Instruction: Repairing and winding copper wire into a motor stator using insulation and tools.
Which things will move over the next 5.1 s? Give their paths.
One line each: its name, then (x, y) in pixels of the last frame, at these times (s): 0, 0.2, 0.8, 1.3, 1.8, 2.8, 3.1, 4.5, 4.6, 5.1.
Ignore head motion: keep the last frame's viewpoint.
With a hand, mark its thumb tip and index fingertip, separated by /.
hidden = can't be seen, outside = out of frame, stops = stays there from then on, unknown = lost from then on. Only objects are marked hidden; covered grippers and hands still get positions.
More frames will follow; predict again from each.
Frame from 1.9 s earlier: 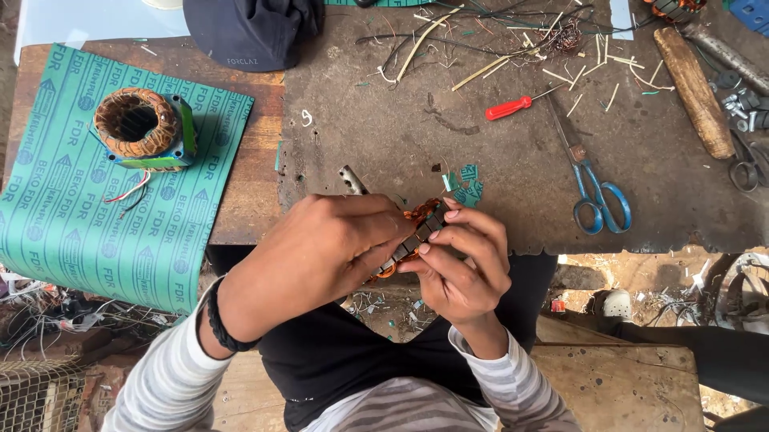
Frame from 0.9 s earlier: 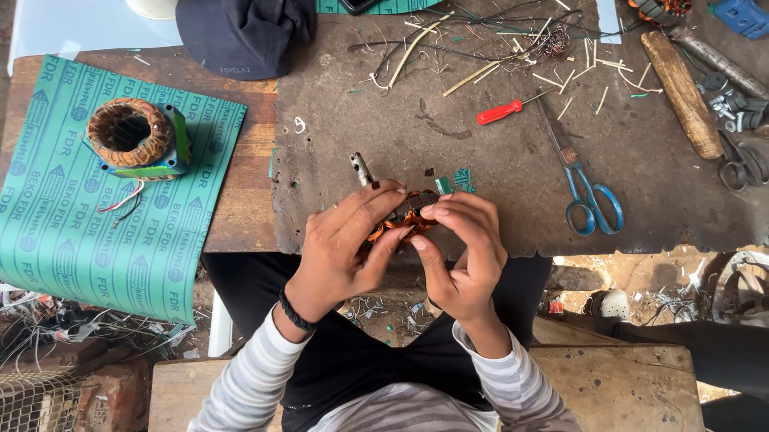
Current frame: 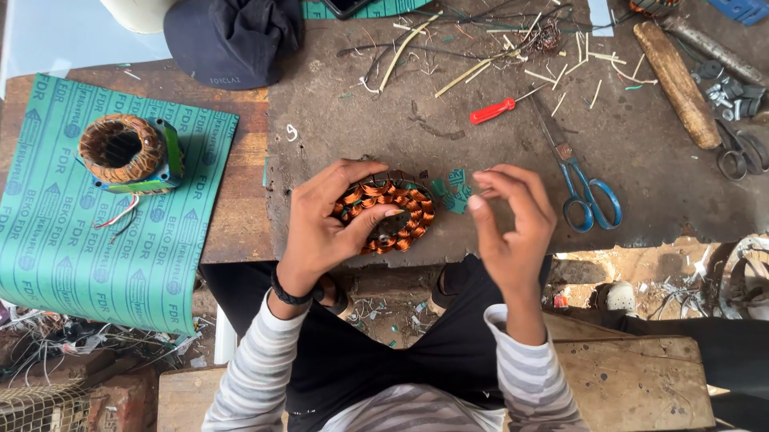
small green insulation paper piece: hidden hidden hidden (468, 245) (451, 224) (404, 165) (411, 166) (410, 176) stops
left hand: (397, 210)/(380, 168) (402, 210)/(387, 164) (398, 160)/(384, 167) (400, 136)/(380, 171) (378, 124)/(378, 168) (396, 164)/(393, 159) (400, 166)/(396, 158) (406, 179)/(405, 170) stops
right hand: (475, 197)/(481, 175) (482, 203)/(481, 183) (445, 250)/(446, 212) (473, 255)/(473, 248) (474, 253)/(469, 243) (415, 165)/(411, 149) (421, 169)/(413, 153) (409, 181)/(416, 170) (409, 178)/(414, 168) (400, 185)/(412, 172)

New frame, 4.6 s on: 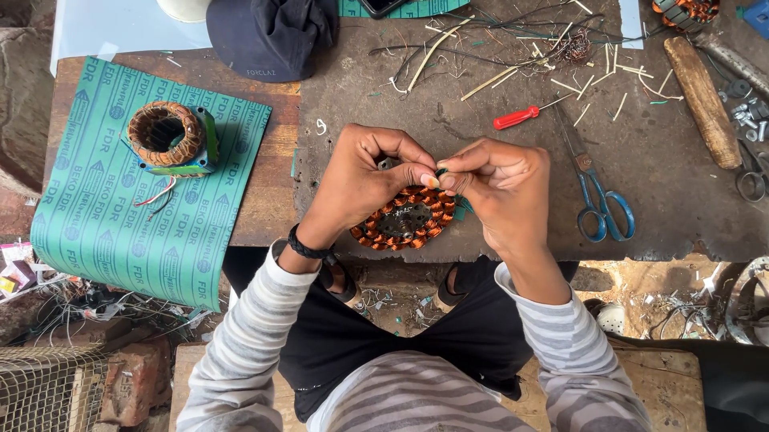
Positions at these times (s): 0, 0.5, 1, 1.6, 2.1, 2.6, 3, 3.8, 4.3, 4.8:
small green insulation paper piece: (441, 173) (439, 176) (435, 175) (442, 185) (425, 189) (420, 188) (417, 187) (421, 186) (415, 188) (421, 187)
left hand: (435, 175)/(433, 168) (437, 177)/(437, 167) (436, 177)/(435, 166) (422, 219)/(413, 179) (415, 215)/(396, 193) (414, 214)/(397, 183) (398, 210)/(386, 170) (400, 205)/(397, 187) (388, 207)/(387, 184) (397, 201)/(388, 191)
right hand: (439, 176)/(445, 166) (432, 181)/(445, 169) (432, 181)/(430, 156) (449, 179)/(447, 169) (430, 182)/(431, 174) (428, 184)/(428, 175) (423, 186)/(426, 177) (434, 183)/(430, 174) (422, 185)/(424, 175) (429, 184)/(429, 175)

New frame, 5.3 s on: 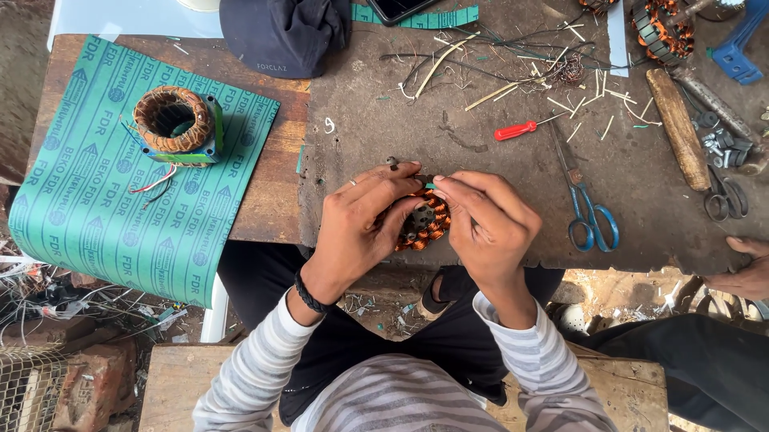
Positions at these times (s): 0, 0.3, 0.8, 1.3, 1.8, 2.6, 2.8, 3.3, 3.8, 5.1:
copper-wound fan stator with metal shaft: (405, 212) (405, 213) (404, 227) (411, 233) (413, 232) (417, 230) (417, 228) (418, 225) (422, 228) (425, 228)
small green insulation paper piece: (430, 186) (429, 185) (439, 209) (448, 232) (448, 233) (450, 230) (450, 227) (448, 222) (497, 177) (497, 177)
left hand: (418, 204)/(416, 187) (419, 202)/(416, 188) (431, 237)/(424, 200) (434, 249)/(433, 220) (435, 253)/(434, 232) (435, 251)/(437, 234) (433, 250)/(441, 230) (444, 240)/(436, 206) (442, 236)/(431, 191) (444, 243)/(442, 222)
right hand: (456, 187)/(444, 176) (458, 187)/(440, 177) (463, 217)/(451, 211) (457, 232)/(460, 229) (461, 233)/(456, 232) (465, 231)/(457, 229) (474, 239)/(458, 227) (467, 224)/(462, 221) (504, 178)/(510, 155) (440, 248)/(455, 223)

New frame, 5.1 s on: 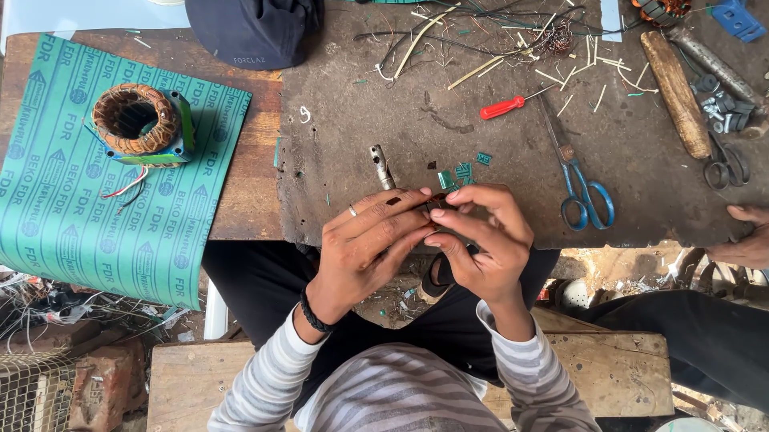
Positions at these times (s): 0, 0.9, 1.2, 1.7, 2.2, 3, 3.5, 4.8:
small green insulation paper piece: (483, 158) (483, 158) (484, 160) (459, 211) (447, 209) (450, 209) (444, 214) (436, 232)
left hand: (428, 236)/(425, 215) (426, 229)/(411, 218) (426, 231)/(411, 224) (431, 232)/(414, 224) (431, 231)/(416, 218) (433, 230)/(430, 212) (432, 233)/(422, 218) (419, 240)/(413, 238)
right hand: (425, 240)/(439, 214) (512, 167)/(513, 148) (483, 167)/(489, 151) (464, 208)/(468, 200) (452, 207)/(457, 197) (461, 212)/(449, 208) (460, 209)/(460, 207) (447, 226)/(446, 223)

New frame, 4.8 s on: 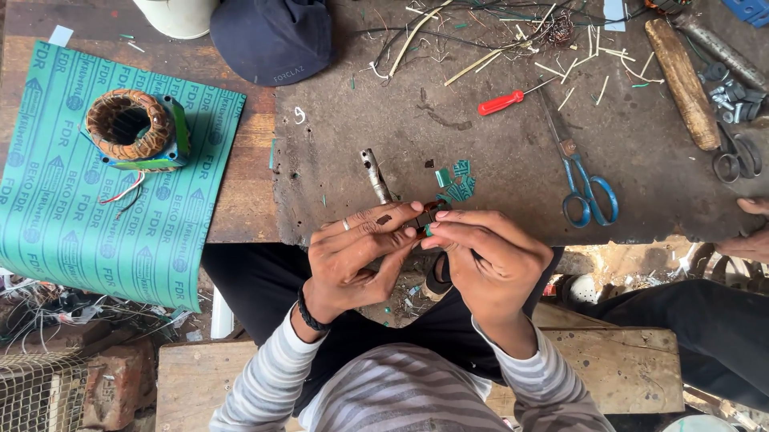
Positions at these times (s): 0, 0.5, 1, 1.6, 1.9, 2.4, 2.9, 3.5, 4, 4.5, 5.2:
copper-wound fan stator with metal shaft: (400, 230) (391, 237) (390, 240) (391, 237) (390, 235) (389, 210) (385, 206) (385, 207) (382, 205) (381, 201) (382, 208)
small green insulation paper piece: (429, 230) (415, 247) (408, 248) (412, 250) (412, 244) (391, 187) (388, 183) (386, 183) (390, 184) (387, 181) (389, 194)
left hand: (413, 239)/(405, 237) (397, 250)/(394, 225) (389, 257)/(399, 220) (391, 257)/(402, 222) (391, 253)/(403, 220) (380, 202)/(376, 179) (379, 197)/(376, 183) (375, 197)/(371, 181) (380, 197)/(376, 183) (376, 196)/(372, 182) (396, 227)/(382, 169)
right hand: (441, 225)/(439, 221) (405, 259)/(422, 212) (402, 252)/(415, 218) (413, 238)/(418, 218) (414, 233)/(418, 215) (390, 202)/(408, 180) (391, 206)/(399, 184) (389, 206)/(400, 181) (396, 186)/(402, 175) (392, 189)/(398, 180) (400, 202)/(438, 178)

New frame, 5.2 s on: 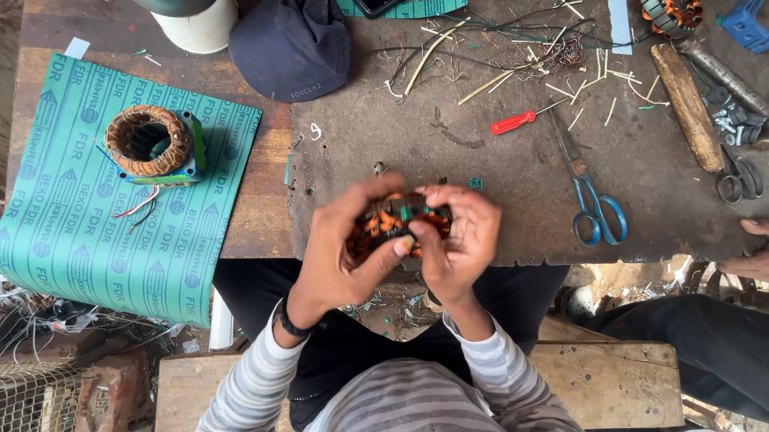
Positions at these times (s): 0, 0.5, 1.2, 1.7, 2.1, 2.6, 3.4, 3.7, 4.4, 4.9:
copper-wound fan stator with metal shaft: (399, 226) (401, 256) (398, 262) (394, 246) (398, 247) (401, 226) (395, 222) (398, 226) (402, 223) (402, 218)
small green insulation paper piece: (406, 212) (412, 266) (410, 274) (405, 251) (408, 254) (409, 210) (414, 206) (410, 208) (411, 204) (407, 199)
left hand: (413, 245)/(401, 187) (424, 279)/(410, 236) (426, 284)/(413, 245) (422, 265)/(402, 221) (422, 266)/(404, 232) (419, 229)/(407, 184) (412, 213)/(402, 198) (414, 216)/(399, 202) (412, 216)/(400, 201) (401, 211)/(397, 199)
right hand: (415, 220)/(452, 197) (427, 259)/(455, 248) (425, 270)/(453, 259) (416, 256)/(447, 242) (421, 259)/(452, 244) (423, 215)/(443, 204) (430, 202)/(419, 191) (426, 207)/(422, 195) (422, 208)/(425, 195) (414, 220)/(419, 195)

